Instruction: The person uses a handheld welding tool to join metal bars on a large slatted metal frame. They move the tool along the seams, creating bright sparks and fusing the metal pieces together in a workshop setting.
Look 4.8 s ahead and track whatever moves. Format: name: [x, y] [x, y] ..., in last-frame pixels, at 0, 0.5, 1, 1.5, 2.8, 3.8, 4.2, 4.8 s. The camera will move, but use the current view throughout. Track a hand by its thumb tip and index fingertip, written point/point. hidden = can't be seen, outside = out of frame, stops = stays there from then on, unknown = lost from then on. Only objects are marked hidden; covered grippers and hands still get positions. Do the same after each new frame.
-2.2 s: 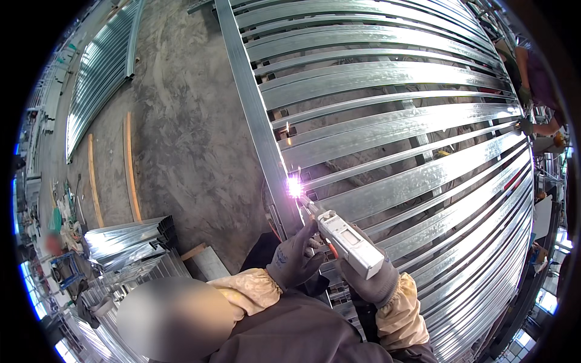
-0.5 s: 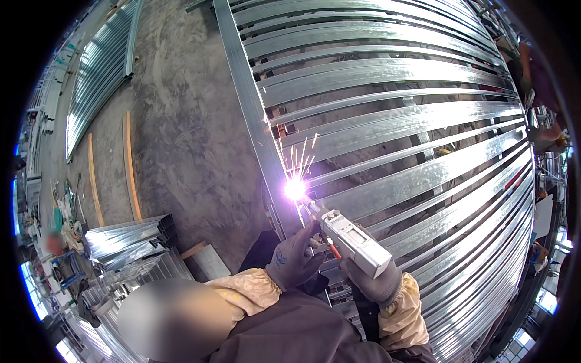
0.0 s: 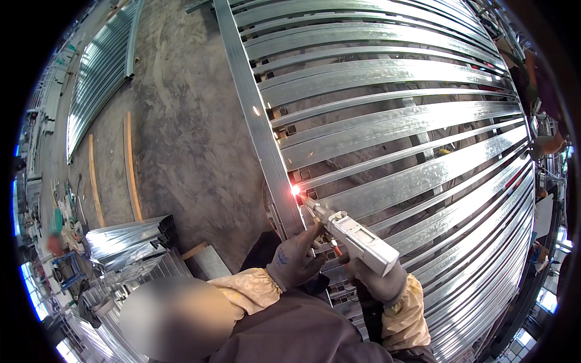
silver handheld laser welding gun: [360, 242] [437, 272] [463, 320] [389, 284] [377, 277] [378, 279] [379, 280] [389, 288]
left hand: [319, 255]/[322, 224] [282, 226]/[264, 200] [283, 210]/[262, 196] [280, 209]/[256, 197] [284, 212]/[262, 202] [286, 209]/[261, 199] stops
right hand: [354, 266]/[348, 250] [431, 294]/[425, 278] [455, 335]/[446, 324] [385, 301]/[380, 284] [374, 291]/[366, 287] [375, 292]/[368, 291] [375, 294]/[369, 295] [385, 302]/[379, 289]

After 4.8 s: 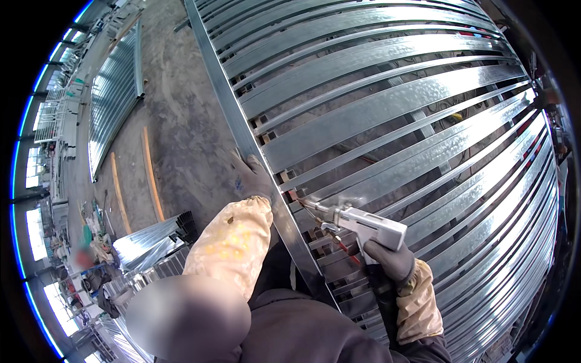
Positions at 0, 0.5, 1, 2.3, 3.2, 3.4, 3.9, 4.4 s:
silver handheld laser welding gun: [370, 227] [392, 254] [359, 232] [359, 233] [360, 237] [361, 238] stops
right hand: [367, 245]/[359, 231] [389, 274]/[384, 252] [354, 252]/[347, 240] [353, 252]/[348, 250] [356, 255]/[349, 251] [356, 256]/[351, 253] [356, 259]/[350, 251] [358, 260]/[351, 247]

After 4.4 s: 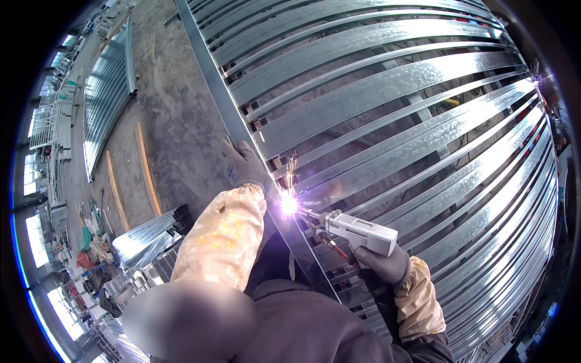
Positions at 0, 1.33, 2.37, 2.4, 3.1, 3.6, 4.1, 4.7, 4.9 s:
silver handheld laser welding gun: [361, 232] [365, 241] [365, 246] [367, 246] hidden [473, 345] [447, 286] [377, 254] [374, 254]
left hand: [242, 141]/[224, 139] [241, 139]/[224, 139] [240, 138]/[227, 134] [240, 137]/[226, 133] [250, 136]/[229, 135] [268, 183]/[253, 177] [281, 222]/[274, 216] [285, 228]/[277, 223] [284, 228]/[275, 223]
right hand: [357, 251]/[349, 238] [360, 261]/[352, 243] [363, 265]/[356, 244] [363, 265]/[356, 244] outside unknown

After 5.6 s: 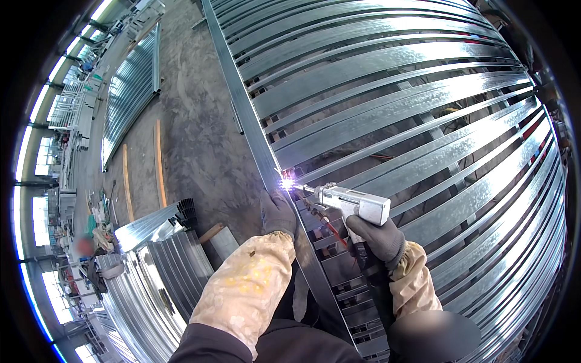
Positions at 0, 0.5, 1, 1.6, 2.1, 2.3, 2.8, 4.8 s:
silver handheld laser welding gun: [354, 203] [353, 204] [354, 205] [355, 208] [355, 210] [354, 211] [371, 219] [362, 230]
right hand: [351, 220]/[343, 209] [348, 219]/[341, 214] [349, 222]/[342, 216] [350, 225]/[343, 217] [350, 226]/[343, 214] [349, 228]/[342, 218] [366, 237]/[359, 228] [356, 249]/[350, 240]

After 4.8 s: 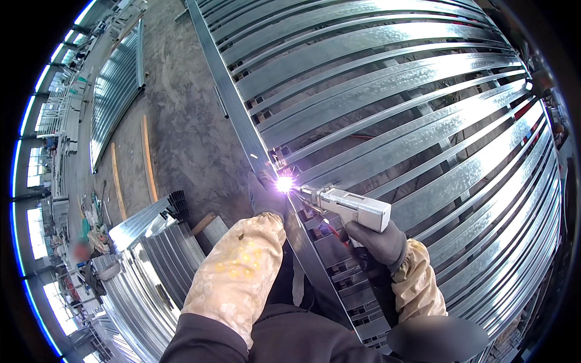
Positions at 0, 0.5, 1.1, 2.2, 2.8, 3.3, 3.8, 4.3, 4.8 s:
silver handheld laser welding gun: [354, 208] [355, 210] [356, 214] [358, 220] [361, 224] [362, 227] [363, 231] [364, 234] [366, 238]
right hand: [348, 227]/[342, 219] [348, 229]/[343, 224] [351, 233]/[345, 224] [352, 238]/[346, 230] [354, 243]/[348, 235] [356, 245]/[349, 236] [358, 248]/[351, 238] [358, 255]/[352, 241] [361, 258]/[354, 243]

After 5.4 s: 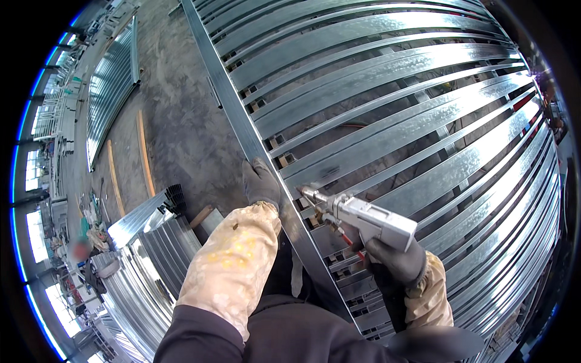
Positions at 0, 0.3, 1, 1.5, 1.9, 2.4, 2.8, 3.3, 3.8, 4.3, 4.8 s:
silver handheld laser welding gun: [374, 221] [353, 196] [350, 196] [351, 197] [349, 198] [349, 197] [364, 203] [375, 238] stops
right hand: [368, 241]/[359, 229] [345, 216]/[340, 208] [341, 216]/[337, 209] [343, 217]/[338, 213] [343, 218]/[338, 210] [343, 218]/[338, 212] [358, 224]/[350, 213] [372, 259]/[365, 244] stops

